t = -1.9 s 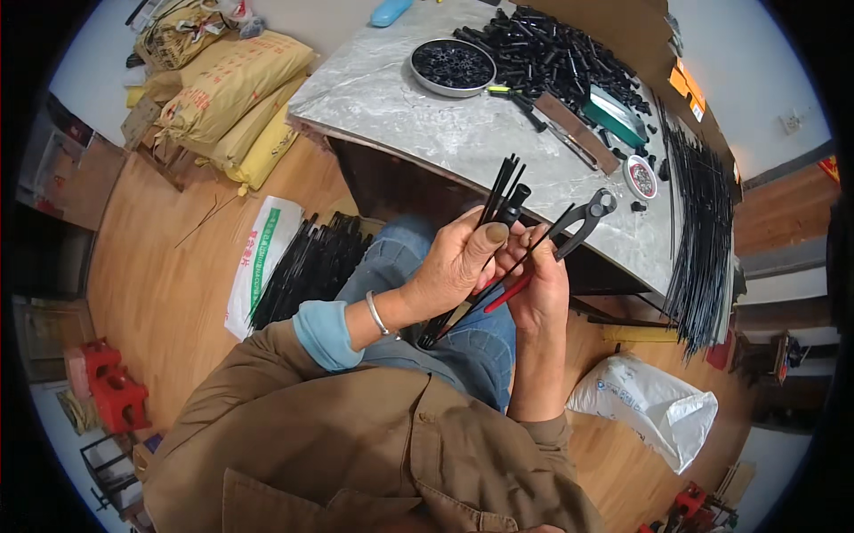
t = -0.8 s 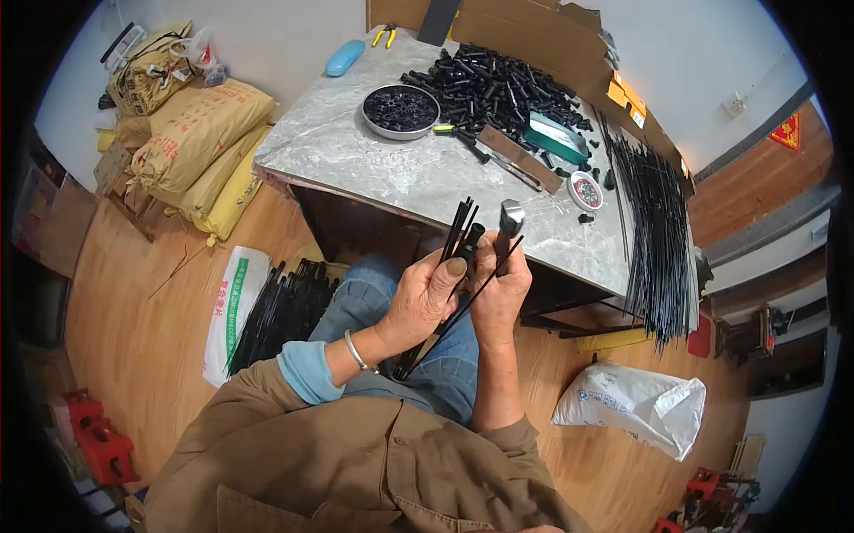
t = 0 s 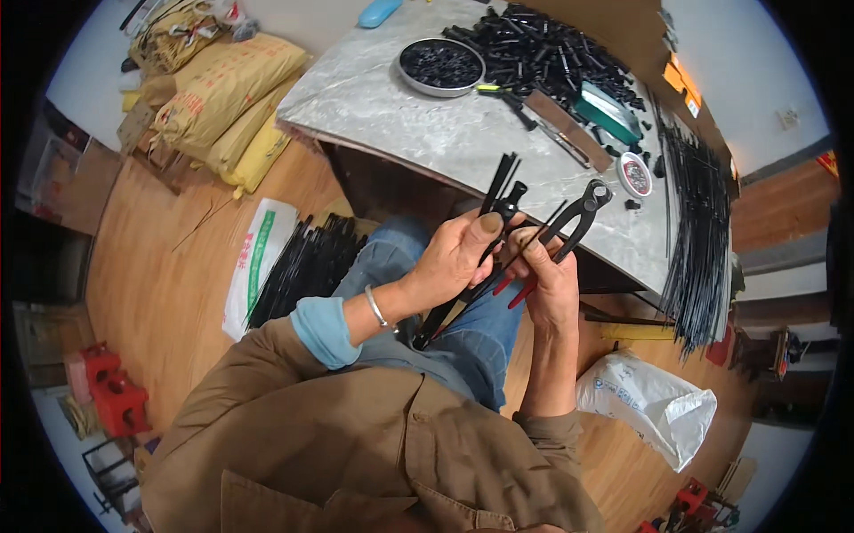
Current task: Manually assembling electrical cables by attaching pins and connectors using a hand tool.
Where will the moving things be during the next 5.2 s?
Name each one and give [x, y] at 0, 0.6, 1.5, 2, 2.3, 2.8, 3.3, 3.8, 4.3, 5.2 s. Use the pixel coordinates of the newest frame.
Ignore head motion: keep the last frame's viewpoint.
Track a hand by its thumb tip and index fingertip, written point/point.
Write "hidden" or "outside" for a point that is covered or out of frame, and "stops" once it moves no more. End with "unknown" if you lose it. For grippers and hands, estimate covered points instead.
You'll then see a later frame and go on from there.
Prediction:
red-handled end-cutting pliers: [558, 237] [541, 250] [543, 254] [522, 328] [517, 336] [519, 326] [533, 338] [538, 224] [574, 209] [564, 211]
bundle of thin black ribs: [470, 266] [461, 272] [460, 273] [456, 269] [460, 277] [456, 273] [460, 279] [459, 249] [383, 96] [539, 282]
left hand: [494, 216]/[519, 225] [498, 225]/[515, 238] [499, 229]/[520, 244] [486, 214]/[503, 264] [495, 230]/[507, 273] [483, 218]/[494, 265] [489, 225]/[499, 273] [501, 203]/[495, 218] [391, 50]/[401, 77] [557, 318]/[560, 266]
right hand: [532, 235]/[520, 238] [516, 246]/[503, 251] [518, 247]/[513, 250] [517, 341]/[508, 337] [513, 343]/[497, 344] [502, 330]/[506, 343] [519, 346]/[515, 352] [521, 242]/[547, 241] [529, 225]/[546, 223] [508, 277]/[514, 274]

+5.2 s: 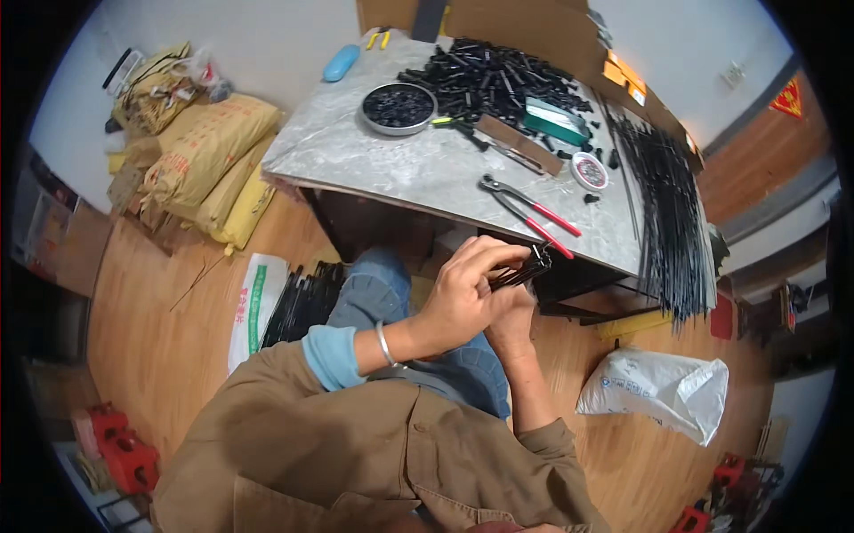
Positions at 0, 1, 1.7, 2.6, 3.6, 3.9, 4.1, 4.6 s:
bundle of thin black ribs: [508, 276] [441, 299] [433, 287] [442, 297] [449, 302] [454, 302] [452, 307] [462, 321]
left hand: [524, 299]/[519, 254] [465, 239]/[457, 232] [444, 230]/[447, 222] [456, 240]/[465, 244] [472, 248]/[481, 252] [475, 263]/[478, 258] [482, 266]/[482, 263] [480, 273]/[482, 269]
right hand: [482, 281]/[488, 277] [431, 289]/[447, 281] [450, 243]/[459, 251] [476, 256]/[464, 264] [497, 253]/[485, 259] [500, 255]/[492, 255] [495, 256]/[494, 249] [549, 263]/[544, 251]

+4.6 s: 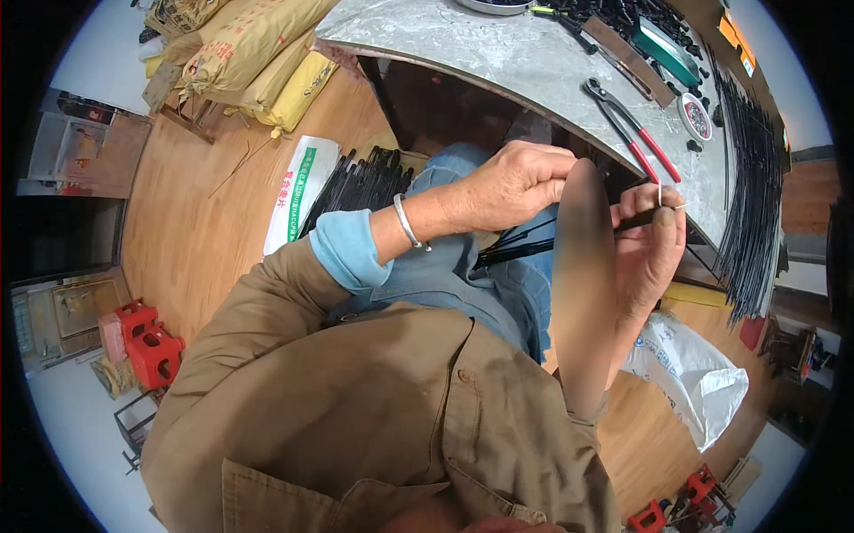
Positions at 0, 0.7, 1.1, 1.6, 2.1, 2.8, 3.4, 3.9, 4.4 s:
bundle of thin black ribs: [547, 243] [582, 240] [575, 246] [575, 239] [573, 241] [575, 244] [581, 241] [584, 240] [592, 231]
left hand: [583, 190]/[585, 186] [608, 190]/[605, 210] [599, 156]/[590, 176] [598, 150]/[590, 167] [591, 178]/[593, 161] [541, 179]/[536, 177] [575, 210]/[570, 202] [575, 220]/[572, 206] [566, 228]/[574, 211]
right hand: [665, 207]/[660, 190] [693, 235]/[681, 213] [654, 241]/[641, 214] [644, 231]/[636, 207] [672, 230]/[659, 202] [679, 236]/[665, 206] [686, 231]/[675, 206] [688, 229]/[678, 209] [681, 201]/[678, 183]

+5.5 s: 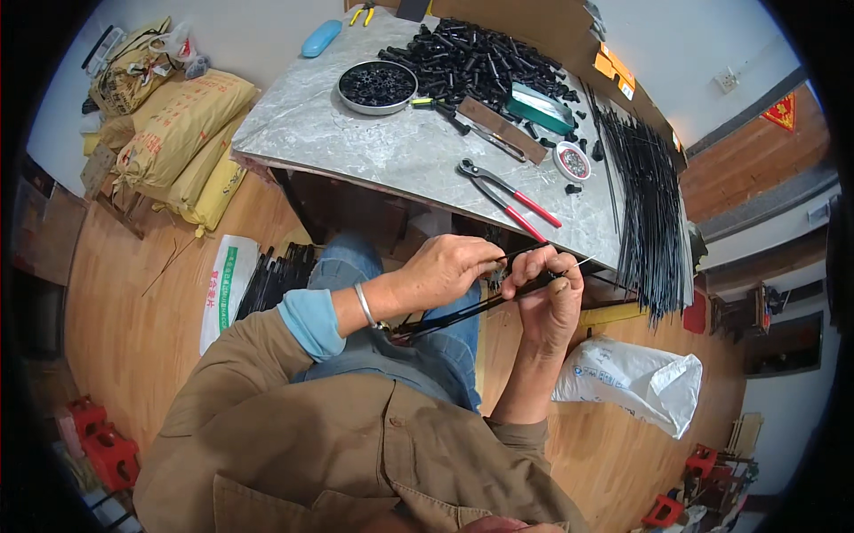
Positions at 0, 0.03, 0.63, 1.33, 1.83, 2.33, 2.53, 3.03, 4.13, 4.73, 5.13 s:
bundle of thin black ribs: [474, 306] [475, 306] [482, 306] [493, 289] [457, 299] [452, 291] [453, 291] [448, 294] [442, 284] [443, 286] [438, 294]
left hand: [489, 265]/[498, 254] [490, 266]/[498, 255] [496, 274]/[502, 262] [501, 276]/[512, 258] [505, 244]/[501, 257] [476, 206]/[483, 240] [477, 205]/[485, 239] [479, 217]/[487, 244] [459, 195]/[467, 227] [467, 200]/[473, 230] [467, 205]/[474, 231]
right hand: [566, 291]/[552, 266] [566, 289]/[554, 264] [576, 290]/[563, 266] [551, 260]/[554, 254] [517, 248]/[500, 248] [512, 226]/[486, 248] [521, 222]/[487, 249] [518, 226]/[489, 246] [476, 223]/[474, 226] [489, 218]/[476, 227] [503, 216]/[486, 228]

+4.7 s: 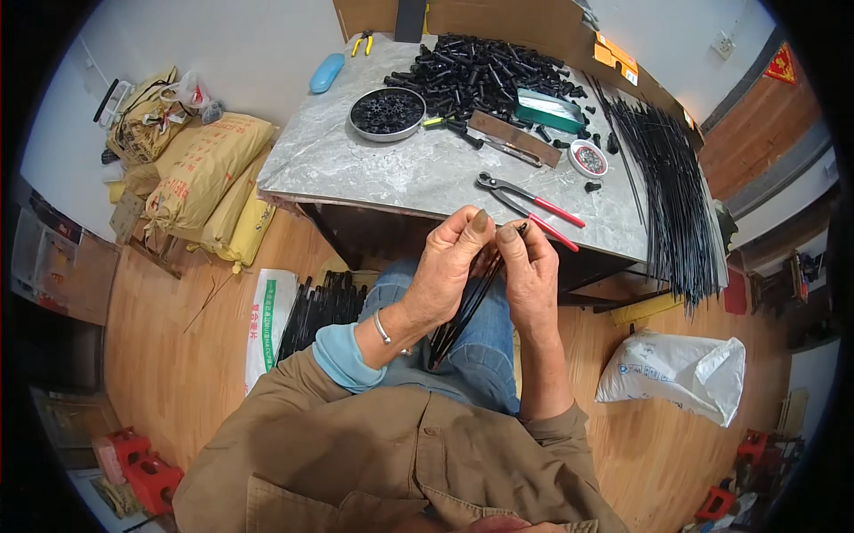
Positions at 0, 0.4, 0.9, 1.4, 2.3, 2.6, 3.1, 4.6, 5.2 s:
bundle of thin black ribs: [468, 300] [465, 307] [459, 308] [449, 308] [454, 246] [462, 252] [458, 259] [467, 282] [468, 285]
small black plastic ring cap: hidden hidden hidden hidden hidden hidden [477, 169] [487, 206] [493, 214]
left hand: [481, 215]/[491, 242] [481, 220]/[493, 243] [491, 230]/[499, 240] [499, 226]/[501, 233] [395, 125]/[391, 117] [401, 118]/[390, 112] [482, 179]/[498, 186] [489, 213]/[500, 200] [490, 215]/[502, 206]
right hand: [504, 229]/[495, 239] [517, 226]/[504, 239] [514, 228]/[505, 240] [490, 242]/[490, 233] [482, 207]/[485, 217] [491, 204]/[489, 210] [480, 215]/[475, 219] [489, 230]/[482, 238] [486, 233]/[483, 241]

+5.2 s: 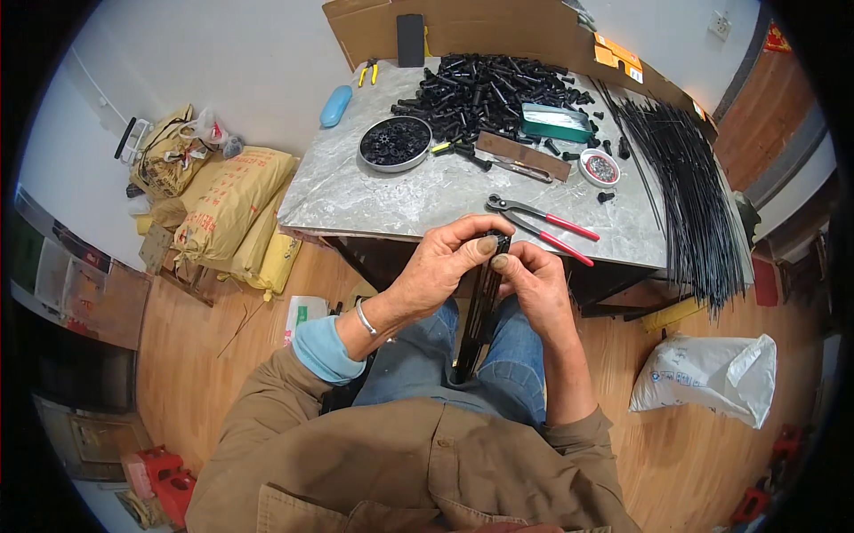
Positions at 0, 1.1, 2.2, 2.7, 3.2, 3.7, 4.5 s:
bundle of thin black ribs: [479, 310] [484, 314] [471, 326] [469, 328] [457, 321] [453, 328] [439, 323]
small black plastic ring cap: [498, 240] [509, 242] [483, 255] [484, 256] [462, 237] [475, 244] [453, 243]
left hand: [494, 242]/[508, 230] [500, 241]/[518, 241] [492, 273]/[489, 262] [499, 279]/[494, 274] [472, 244]/[486, 254] [458, 229]/[488, 256] [425, 216]/[474, 257]
right hand: [495, 258]/[493, 265] [495, 266]/[508, 280] [490, 282]/[487, 288] [490, 286]/[483, 287] [518, 262]/[515, 264] [491, 244]/[498, 250] [551, 220]/[561, 219]

